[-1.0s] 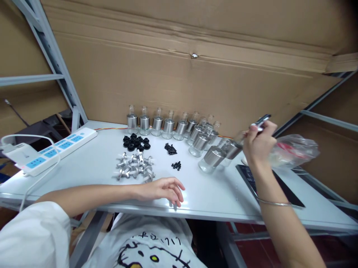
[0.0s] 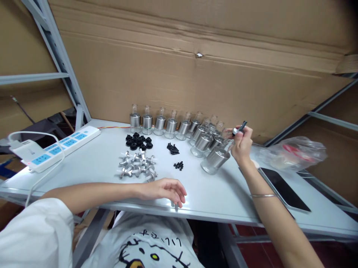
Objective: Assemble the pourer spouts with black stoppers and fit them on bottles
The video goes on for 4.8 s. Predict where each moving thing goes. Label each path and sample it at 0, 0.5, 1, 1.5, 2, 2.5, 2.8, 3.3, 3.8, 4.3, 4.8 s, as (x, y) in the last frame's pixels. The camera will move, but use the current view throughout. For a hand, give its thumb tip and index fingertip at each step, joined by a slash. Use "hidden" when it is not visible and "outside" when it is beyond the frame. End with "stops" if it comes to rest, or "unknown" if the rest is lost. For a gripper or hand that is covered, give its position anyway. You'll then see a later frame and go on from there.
silver pourer spout: (237, 132) (262, 148) (224, 160) (178, 184) (170, 187) (171, 196) (172, 187) stops
black stopper: (233, 134) (255, 151) hidden hidden hidden hidden hidden hidden hidden hidden hidden
black spout lever cap: (243, 126) (275, 143) (226, 156) (173, 181) (169, 176) (175, 169) (178, 148) (173, 147) hidden hidden hidden
small black spout tip: hidden hidden hidden hidden hidden (172, 182) (175, 177) (175, 173) hidden hidden hidden
left hand: (183, 202)/(185, 197) (183, 203)/(185, 198) (183, 202)/(184, 197) (182, 202)/(180, 188) (179, 199)/(168, 198) (178, 211)/(175, 202) (182, 202)/(174, 186) (176, 196)/(172, 182) (179, 195)/(175, 180) (180, 197)/(179, 184) (176, 200)/(179, 182)
right hand: (240, 131)/(237, 129) (265, 152)/(258, 146) (225, 163)/(220, 156) (175, 192)/(175, 186) (171, 186)/(170, 175) (176, 163)/(172, 167) (182, 147)/(180, 148) (175, 148)/(172, 147) (177, 163)/(176, 170) (172, 171)/(178, 182) (174, 176)/(178, 185)

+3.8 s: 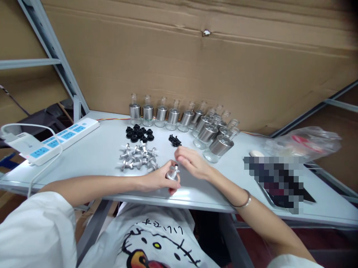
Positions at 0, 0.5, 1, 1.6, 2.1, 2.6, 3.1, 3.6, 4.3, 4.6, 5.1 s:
small black spout tip: hidden hidden hidden (189, 154) (188, 147) (188, 154) (185, 156) (183, 156) hidden hidden hidden
left hand: (181, 187)/(177, 173) (183, 190)/(181, 177) (179, 192)/(182, 174) (179, 192)/(180, 179) (181, 193)/(180, 181) (182, 193)/(180, 182) (182, 194)/(180, 184) (182, 193)/(181, 183) (182, 192)/(181, 180) (181, 189)/(180, 174) (181, 198)/(180, 176)
right hand: (180, 155)/(179, 162) (174, 164)/(181, 174) (176, 168)/(181, 177) (187, 157)/(191, 158) (190, 146)/(188, 147) (193, 155)/(188, 156) (190, 155)/(183, 157) (187, 153)/(180, 155) (186, 156)/(174, 158) (182, 151)/(178, 154) (177, 188)/(180, 179)

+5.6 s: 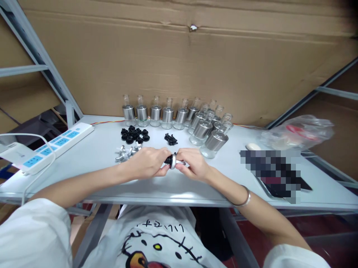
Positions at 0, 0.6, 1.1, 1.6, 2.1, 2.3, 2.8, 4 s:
silver pourer spout: (176, 162) (170, 182) (211, 150) (174, 131) (147, 148) (142, 150) hidden hidden
black stopper: (168, 160) (162, 181) (123, 137) (127, 127) (128, 128) hidden hidden hidden
pile of silver pourer spouts: (128, 153) (128, 153) (128, 153) (128, 153) (128, 153) (128, 153) (133, 161) (133, 159)
left hand: (169, 163)/(167, 159) (166, 190)/(153, 182) (127, 135)/(121, 143) (126, 128)/(124, 128) (127, 128)/(129, 125) (133, 141)/(137, 128) (133, 181)/(144, 148) (131, 170)/(133, 140)
right hand: (176, 165)/(178, 167) (173, 172)/(186, 194) (211, 148)/(212, 168) (176, 135)/(174, 136) (153, 151)/(150, 150) (146, 153)/(145, 152) (136, 167)/(141, 142) (147, 144)/(146, 139)

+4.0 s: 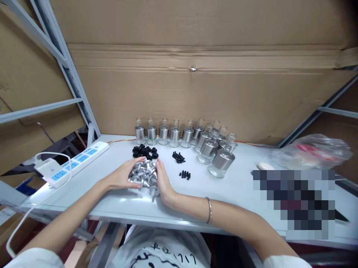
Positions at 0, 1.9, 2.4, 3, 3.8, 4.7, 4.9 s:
pile of silver pourer spouts: (144, 176) (141, 176) (140, 177) (143, 177) (133, 173) stops
silver pourer spout: hidden hidden hidden hidden (155, 171) (169, 165) (172, 172)
left hand: (141, 187)/(144, 158) (140, 186)/(145, 161) (140, 184)/(146, 164) (139, 175)/(145, 163) (134, 163)/(141, 158) (167, 171)/(171, 164) (171, 182)/(176, 173)
right hand: (157, 161)/(156, 157) (144, 171)/(151, 158) (144, 169)/(150, 159) (152, 163)/(153, 158) (158, 173)/(156, 172) (175, 161)/(175, 166) (177, 165)/(179, 170)

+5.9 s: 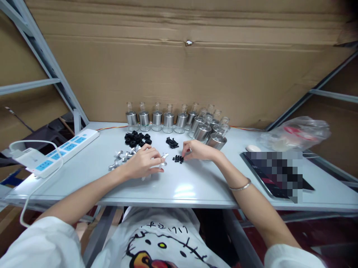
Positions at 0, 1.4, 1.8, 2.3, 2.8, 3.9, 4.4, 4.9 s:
silver pourer spout: (163, 159) (166, 157) (165, 157) (163, 157) (164, 157) (168, 157) (170, 153) (169, 151)
small black spout tip: (182, 158) (172, 152) (171, 152) (171, 152) (171, 152) (174, 151) hidden hidden
left hand: (164, 170)/(163, 163) (163, 166)/(166, 158) (163, 166)/(167, 157) (162, 166)/(165, 153) (162, 166)/(164, 154) (153, 148)/(152, 149) (138, 137)/(139, 135) (140, 132)/(143, 131)
right hand: (185, 159)/(182, 158) (169, 150)/(174, 156) (171, 148)/(175, 158) (172, 151)/(170, 159) (173, 152)/(164, 151) (174, 153)/(169, 153) (175, 150)/(173, 148) (175, 151)/(172, 148)

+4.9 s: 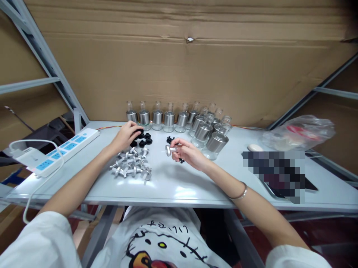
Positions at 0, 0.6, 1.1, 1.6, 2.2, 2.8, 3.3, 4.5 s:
silver pourer spout: (169, 150) (173, 148) (171, 146) (169, 149) (167, 155) (166, 155) (166, 156) (165, 159)
black stopper: (140, 133) (161, 149) (162, 148) (161, 149) (162, 156) (160, 155) (161, 156) (160, 159)
left hand: (141, 132)/(144, 130) (160, 146)/(159, 149) (163, 157)/(157, 148) (161, 154)/(159, 147) (164, 157)/(160, 154) (163, 159)/(159, 155) (163, 158)/(160, 156) (166, 157)/(158, 158)
right hand: (176, 151)/(173, 147) (176, 145)/(177, 146) (173, 147)/(174, 144) (172, 153)/(169, 151) (174, 156)/(167, 157) (167, 155)/(167, 156) (167, 156)/(171, 157) (165, 161)/(172, 164)

